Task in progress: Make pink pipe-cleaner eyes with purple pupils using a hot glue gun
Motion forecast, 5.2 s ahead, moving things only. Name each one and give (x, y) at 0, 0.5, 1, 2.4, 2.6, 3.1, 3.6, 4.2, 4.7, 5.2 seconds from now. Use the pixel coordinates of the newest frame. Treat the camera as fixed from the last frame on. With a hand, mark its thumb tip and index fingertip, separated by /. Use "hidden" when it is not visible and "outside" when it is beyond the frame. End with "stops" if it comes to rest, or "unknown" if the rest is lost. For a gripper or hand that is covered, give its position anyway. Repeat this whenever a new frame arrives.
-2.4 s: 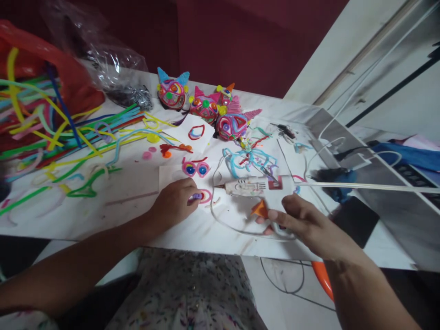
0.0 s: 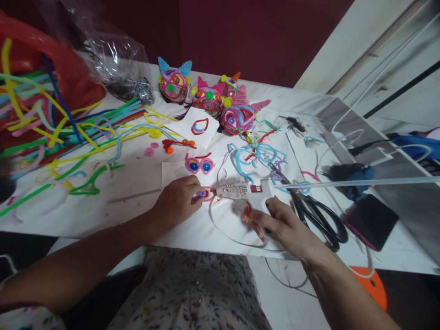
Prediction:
white hot glue gun: (253, 192) (254, 195) (255, 198) (255, 199) (257, 200) (277, 181) (269, 182) stops
right hand: (246, 209)/(264, 228) (248, 212)/(265, 227) (249, 217)/(262, 230) (250, 217)/(261, 229) (252, 220)/(268, 232) (269, 198)/(296, 206) (275, 191)/(271, 193) (222, 209)/(211, 194) stops

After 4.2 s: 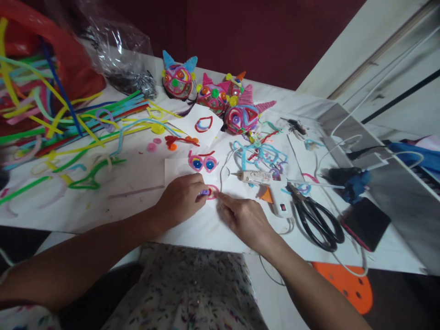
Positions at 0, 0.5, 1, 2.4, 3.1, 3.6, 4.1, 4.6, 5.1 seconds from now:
right hand: (224, 207)/(213, 192) (222, 208)/(212, 193) (222, 210)/(211, 193) (225, 211)/(215, 195) (222, 208)/(211, 189) (223, 208)/(210, 190) (221, 210)/(216, 209) (237, 220)/(233, 228) (252, 225)/(245, 228)

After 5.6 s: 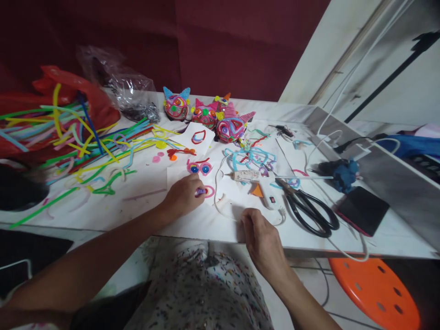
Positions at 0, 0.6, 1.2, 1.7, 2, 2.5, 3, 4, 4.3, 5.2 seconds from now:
white hot glue gun: (261, 180) (261, 180) (261, 180) (261, 180) (261, 180) (261, 180) (261, 180) (260, 174) (251, 176) (252, 178)
right hand: (246, 217)/(242, 220) (243, 215)/(239, 217) (243, 215)/(239, 217) (243, 215)/(242, 220) (259, 209)/(257, 217) (274, 189)/(274, 190) (259, 189)/(270, 182) (258, 192)/(264, 186) (250, 195)/(259, 189) (251, 197)/(262, 189)

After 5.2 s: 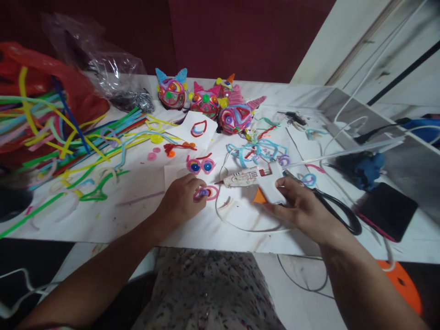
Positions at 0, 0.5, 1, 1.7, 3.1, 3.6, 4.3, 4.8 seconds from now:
white hot glue gun: (262, 177) (265, 179) (275, 179) (289, 181) (283, 183) (304, 167) (291, 180) (290, 184)
bent light blue pipe cleaner: hidden hidden hidden (234, 150) (234, 150) (237, 148) (231, 146) (227, 144)
left hand: (201, 193)/(203, 191) (204, 194)/(207, 193) (203, 195)/(205, 195) (200, 192)/(203, 195) (212, 150)/(219, 152) (226, 144)/(231, 147) (220, 143)/(226, 145) (222, 135)/(226, 135)
right hand: (263, 204)/(276, 193) (263, 206)/(278, 195) (274, 212)/(287, 196) (290, 209)/(299, 199) (286, 208)/(289, 194) (309, 196)/(313, 181) (297, 206)/(296, 193) (293, 212)/(294, 198)

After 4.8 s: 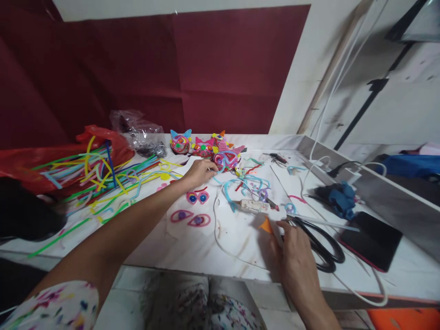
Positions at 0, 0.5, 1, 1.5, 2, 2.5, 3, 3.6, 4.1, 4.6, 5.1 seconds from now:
white hot glue gun: (269, 211) (259, 217) (259, 218) (255, 219) stops
short red pipe cleaner: (201, 190) (201, 190) (201, 190) (201, 190) (201, 190) (201, 190) (202, 189) (218, 194) (210, 217) (208, 216) (207, 212)
bent light blue pipe cleaner: (219, 180) (218, 182) (217, 184) (216, 183) (216, 185) (230, 183) (227, 182) (228, 184) stops
left hand: (214, 173)/(218, 173) (215, 173)/(218, 174) (208, 177)/(214, 176) (207, 183)/(213, 183) (207, 183)/(212, 182) (197, 186)/(200, 189) (197, 187)/(199, 192) (212, 195)/(214, 195) (202, 212)/(209, 215) (199, 209)/(206, 213) (201, 215)/(207, 212)
right hand: (271, 235)/(272, 223) (261, 238)/(263, 227) (256, 240)/(261, 230) (229, 191)/(226, 188) (220, 183)/(221, 184) (237, 183)/(236, 184) (234, 178)/(235, 181) (225, 197)/(221, 199) (208, 222)/(212, 224) (211, 220)/(209, 229) (212, 218)/(208, 224)

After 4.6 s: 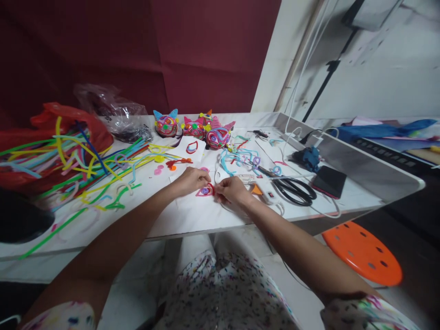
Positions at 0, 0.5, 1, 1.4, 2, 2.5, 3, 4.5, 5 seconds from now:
short red pipe cleaner: (212, 186) (212, 181) (205, 159) (215, 162) stops
long light blue pipe cleaner: hidden hidden hidden hidden hidden (248, 132) hidden (249, 174) (232, 197)
left hand: (204, 181)/(209, 184) (209, 183)/(212, 181) (200, 168)/(199, 165) (199, 171)/(199, 170) (197, 170)/(199, 171) (194, 168)/(196, 169) (190, 165)/(193, 164) (238, 183)/(232, 193) (211, 184)/(210, 189)
right hand: (216, 189)/(217, 195) (219, 185)/(215, 190) (212, 158)/(210, 160) (215, 152)/(217, 147) unknown

